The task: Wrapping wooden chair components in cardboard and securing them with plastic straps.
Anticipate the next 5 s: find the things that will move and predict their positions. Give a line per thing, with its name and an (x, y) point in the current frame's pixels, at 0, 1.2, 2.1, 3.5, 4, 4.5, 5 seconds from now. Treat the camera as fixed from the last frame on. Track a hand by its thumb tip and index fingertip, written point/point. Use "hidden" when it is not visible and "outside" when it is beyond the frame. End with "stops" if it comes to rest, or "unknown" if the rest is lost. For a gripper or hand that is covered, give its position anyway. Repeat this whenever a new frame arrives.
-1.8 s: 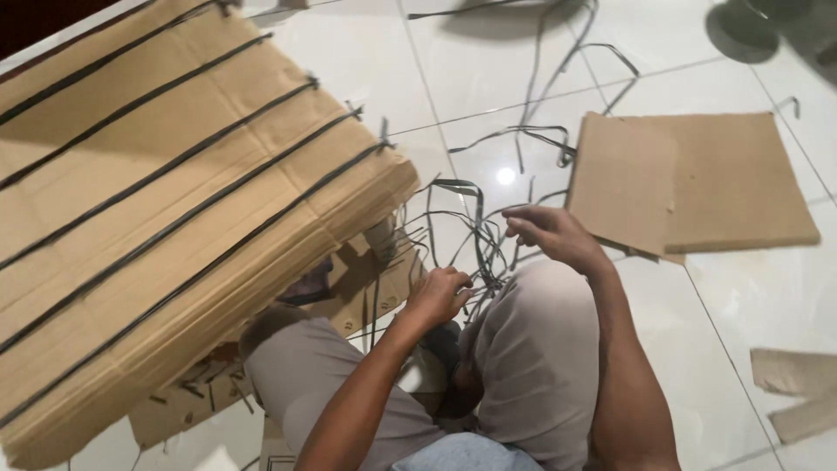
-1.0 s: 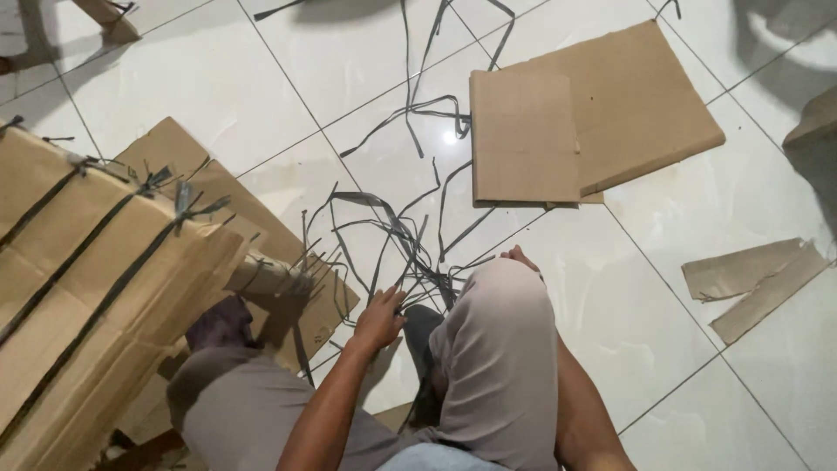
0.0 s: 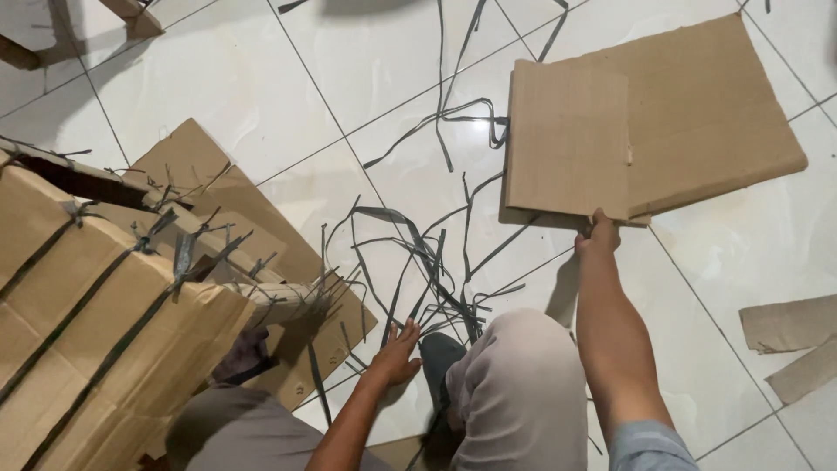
small folded cardboard piece: (568, 141) (567, 219) (615, 184) (492, 160) (350, 195) outside hidden
large folded cardboard sheet with blue tape: (693, 115) (694, 180) (717, 196) (678, 204) (668, 143) outside hidden
right hand: (600, 208)/(599, 213) (608, 275)/(608, 274) (663, 292)/(650, 274) (619, 242)/(623, 229) unknown

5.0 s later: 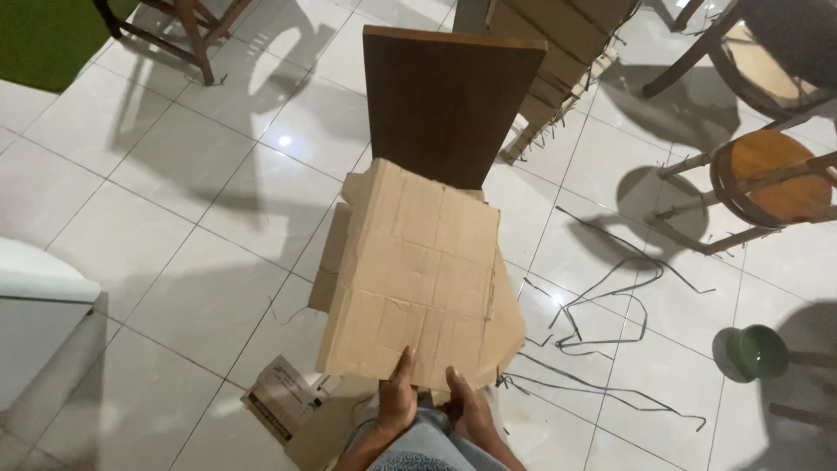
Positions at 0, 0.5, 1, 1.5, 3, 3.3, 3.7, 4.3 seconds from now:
small folded cardboard piece: (416, 275) (320, 185) (361, 192) (345, 206) (257, 149) (270, 84) (295, 30) outside
large folded cardboard sheet with blue tape: (505, 321) (491, 239) (479, 171) (481, 166) (445, 88) (446, 66) (434, 55) (388, 41)
left hand: (405, 350)/(409, 340) (319, 283)/(320, 273) (363, 254)/(368, 247) (351, 265)/(351, 260) (264, 190)/(282, 188) (269, 130)/(283, 128) (282, 71)/(299, 81) (285, 5)/(308, 20)
right hand: (457, 366)/(447, 366) (450, 310)/(440, 315) (490, 227)/(469, 225) (525, 160)/(505, 155) (461, 82)/(466, 80) (459, 77)/(464, 77) (436, 63)/(444, 63) (383, 54)/(401, 57)

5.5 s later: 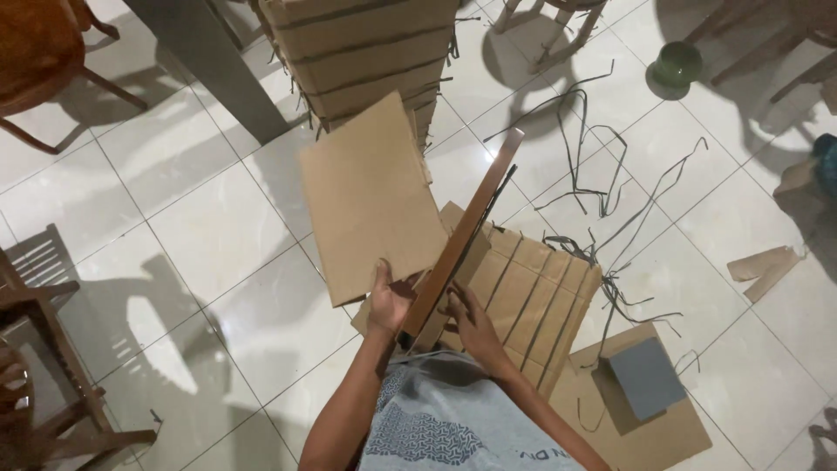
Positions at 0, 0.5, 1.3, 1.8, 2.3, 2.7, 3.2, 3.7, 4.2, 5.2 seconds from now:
small folded cardboard piece: (370, 199) (394, 209) (388, 160) (414, 182) (411, 164) (417, 137) (455, 155) (458, 127) (410, 218) (505, 235)
large folded cardboard sheet with blue tape: (481, 235) (482, 227) (503, 238) (505, 234) (511, 218) (408, 302) (408, 302) (408, 302) (408, 302) hidden
left hand: (379, 261)/(405, 249) (383, 263)/(399, 257) (386, 244)/(411, 237) (396, 242)/(422, 240) (398, 245)/(424, 238) (426, 261)/(438, 265) (447, 256)/(449, 215) (427, 237)/(432, 207) (437, 268)/(443, 248) (424, 318)/(432, 314)
right hand: (455, 297)/(455, 278) (447, 290)/(468, 256) (466, 310)/(478, 283) (492, 298)/(485, 283) (484, 274)/(501, 257) (417, 250)/(450, 201) (426, 241)/(453, 199) (464, 245)/(468, 226) (497, 304)/(524, 293) (471, 378)/(490, 351)

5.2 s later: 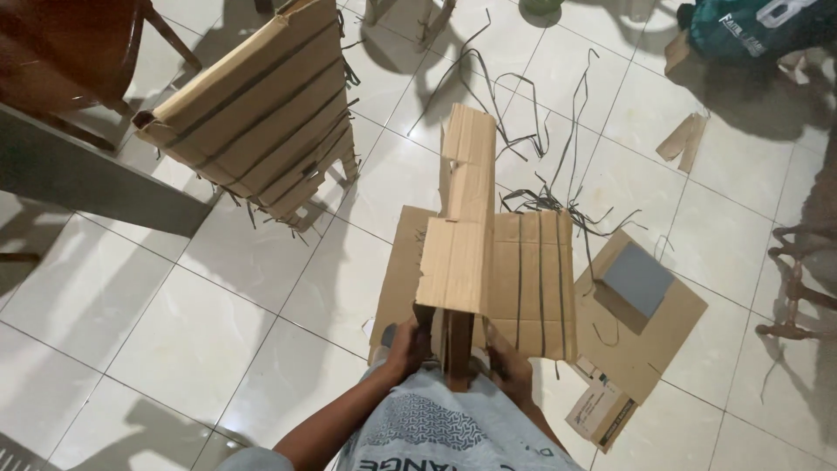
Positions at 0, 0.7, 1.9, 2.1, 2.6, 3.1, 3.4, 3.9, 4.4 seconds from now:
small folded cardboard piece: (460, 216) (466, 228) (462, 245) (462, 246) (470, 250) stops
large folded cardboard sheet with blue tape: hidden (435, 307) (437, 276) (431, 230) (443, 275) (440, 223) (443, 225) (441, 252) (438, 226)
left hand: (424, 326)/(429, 319) (429, 352)/(433, 339) (439, 343)/(442, 306) (439, 339)/(429, 295) (443, 342)/(455, 309) (441, 340)/(445, 305) (445, 346)/(446, 299) (450, 349)/(448, 299) (447, 351)/(432, 293)
right hand: (494, 359)/(499, 326) (478, 345)/(481, 322) (462, 361)/(470, 327) (460, 361)/(470, 322) (463, 361)/(468, 327) (468, 365)/(466, 335) (468, 354)/(467, 329) (470, 353)/(467, 333) (459, 353)/(477, 320)

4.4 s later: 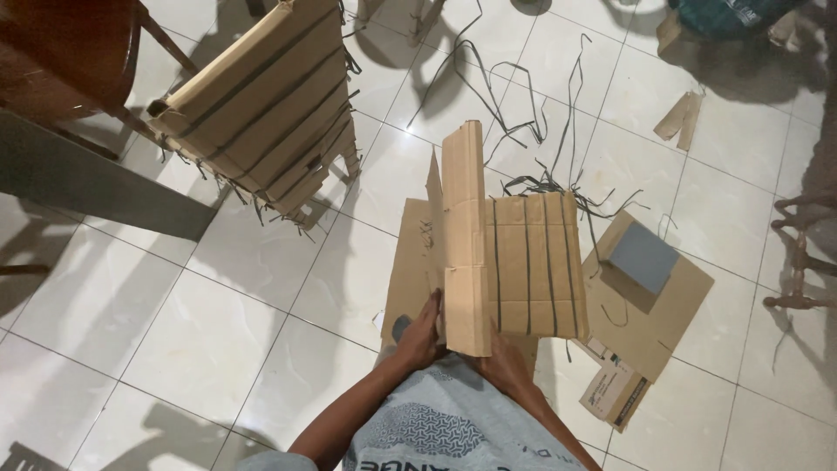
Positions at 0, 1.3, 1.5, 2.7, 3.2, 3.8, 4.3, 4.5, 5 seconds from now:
small folded cardboard piece: (464, 239) (439, 266) stops
large folded cardboard sheet with blue tape: (434, 222) (407, 270) stops
left hand: (452, 347)/(433, 289) (384, 367)/(377, 358) (394, 360)/(388, 351) (446, 393)/(440, 383) (451, 375)/(447, 365) (471, 370)/(463, 370) (570, 374)/(562, 361) (553, 366)/(544, 359) (544, 348)/(534, 343)
right hand: (462, 348)/(479, 313) (501, 415)/(502, 410) (503, 421)/(505, 416) outside outside outside (654, 458)/(646, 458) (671, 433)/(662, 429) (657, 387)/(650, 390)

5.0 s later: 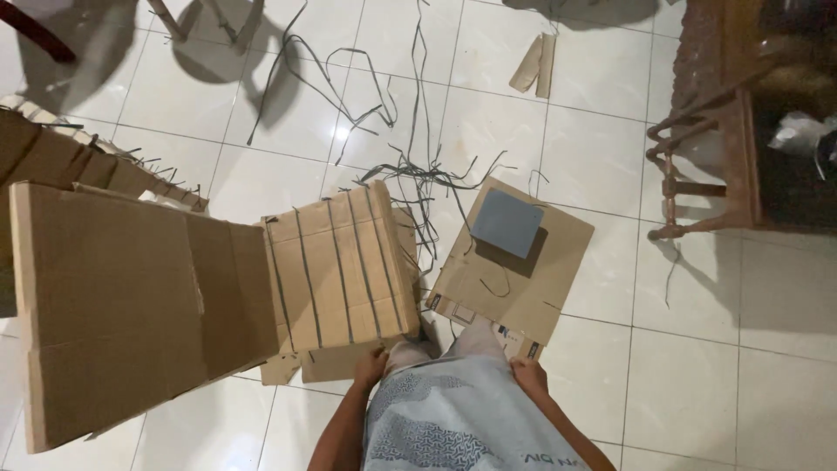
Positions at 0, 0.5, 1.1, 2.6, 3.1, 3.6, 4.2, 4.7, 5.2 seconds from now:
bunch of long dark plastic straps: (343, 92) (343, 92) (343, 92) (362, 92) (348, 98) (363, 116) (318, 47) (328, 158) (341, 179)
left hand: (390, 350)/(386, 344) (389, 328)/(382, 325) (366, 238)/(347, 228) unknown
right hand: (511, 359)/(510, 361) (508, 326)/(510, 330) (467, 235)/(472, 242) (387, 146)/(391, 148) (370, 148)/(375, 138) (394, 185)/(399, 185) (348, 133)/(348, 139) (362, 227)/(361, 231) (389, 259)/(397, 265)

